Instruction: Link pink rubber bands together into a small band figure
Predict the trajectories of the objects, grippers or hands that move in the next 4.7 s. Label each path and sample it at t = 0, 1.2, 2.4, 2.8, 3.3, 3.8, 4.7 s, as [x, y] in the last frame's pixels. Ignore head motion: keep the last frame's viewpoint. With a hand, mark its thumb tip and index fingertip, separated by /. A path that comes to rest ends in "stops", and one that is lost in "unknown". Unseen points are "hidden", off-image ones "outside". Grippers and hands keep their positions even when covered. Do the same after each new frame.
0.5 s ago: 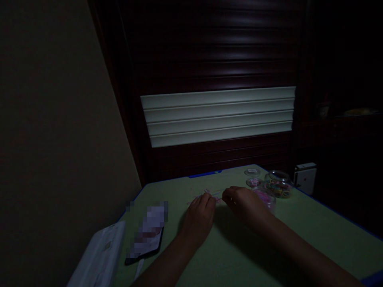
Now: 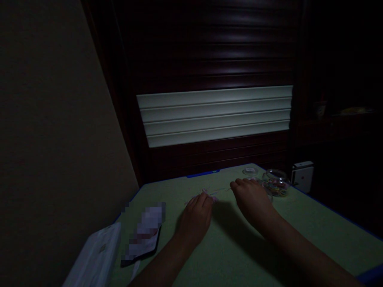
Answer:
left hand: [210, 206]/[214, 204] [208, 206]/[212, 207] [214, 211]/[217, 212] [219, 217]/[220, 220] [222, 217]/[223, 221] [216, 211]/[220, 213] [207, 199]/[210, 200]
right hand: [240, 193]/[233, 192] [256, 187]/[254, 188] [241, 193]/[236, 195] [238, 193]/[236, 197] [236, 193]/[235, 198] [232, 193]/[233, 198] [218, 206]/[215, 201]

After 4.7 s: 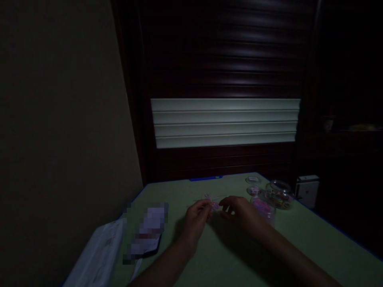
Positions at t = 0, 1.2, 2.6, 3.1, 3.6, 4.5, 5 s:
left hand: [212, 203]/[213, 204] [218, 207]/[216, 212] [214, 209]/[214, 211] unknown
right hand: [222, 212]/[219, 206] [230, 205]/[226, 211] [269, 199]/[265, 200] [244, 196]/[244, 201] [233, 209]/[231, 214] stops

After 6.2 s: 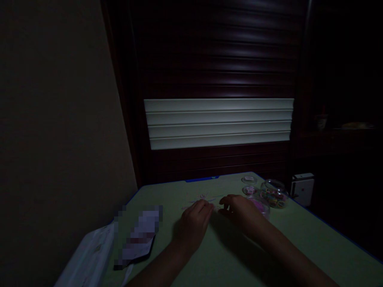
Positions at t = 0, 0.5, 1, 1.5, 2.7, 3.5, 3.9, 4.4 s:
left hand: [211, 210]/[217, 209] [213, 211]/[217, 210] [213, 212]/[217, 212] [213, 212]/[217, 212] [212, 212]/[216, 213] [203, 208]/[206, 211] stops
right hand: [224, 210]/[220, 204] [225, 210]/[221, 211] [229, 207]/[224, 211] [256, 196]/[253, 197] [262, 196]/[253, 193] [227, 210]/[226, 216] [226, 213]/[225, 220] [225, 212]/[225, 219]

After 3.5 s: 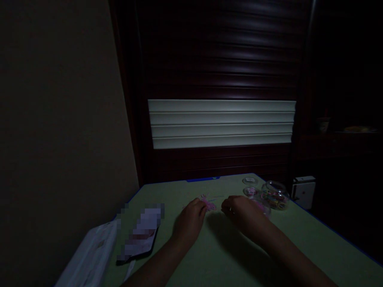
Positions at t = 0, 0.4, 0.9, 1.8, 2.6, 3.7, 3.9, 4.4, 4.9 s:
left hand: [204, 207]/[207, 211] [207, 211]/[208, 214] [205, 210]/[208, 213] [208, 208]/[212, 210] [210, 212]/[215, 212] [212, 212]/[215, 212] [212, 212]/[215, 212] [211, 211]/[215, 211] [204, 206]/[207, 208]
right hand: [228, 209]/[227, 216] [227, 212]/[226, 219] [226, 212]/[225, 218] [227, 207]/[222, 210] [225, 205]/[222, 211] [253, 195]/[256, 204] [262, 195]/[259, 200] [257, 195]/[251, 197] [232, 206]/[226, 208]

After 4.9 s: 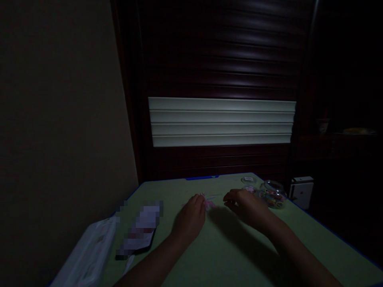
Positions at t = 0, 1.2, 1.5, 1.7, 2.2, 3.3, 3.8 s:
left hand: [202, 203]/[206, 206] [198, 208]/[202, 209] [197, 210]/[204, 207] [198, 209]/[205, 207] [201, 208]/[209, 206] [207, 209]/[214, 208] [206, 208]/[214, 205]
right hand: [230, 204]/[224, 206] [228, 207]/[223, 210] [227, 206]/[223, 209] [228, 205]/[223, 209] [227, 206]/[222, 206] [229, 206]/[225, 208] [249, 189]/[249, 194]

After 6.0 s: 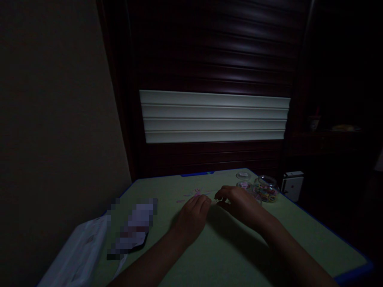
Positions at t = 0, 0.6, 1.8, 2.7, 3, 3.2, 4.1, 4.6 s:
left hand: [204, 206]/[212, 204] [206, 206]/[212, 205] [204, 205]/[211, 202] [189, 203]/[193, 205] [184, 204]/[189, 205] [181, 204]/[187, 205] [172, 204]/[177, 206] [177, 200]/[182, 203]
right hand: [222, 204]/[215, 202] [226, 202]/[221, 206] [256, 191]/[248, 190] [222, 211]/[220, 217] stops

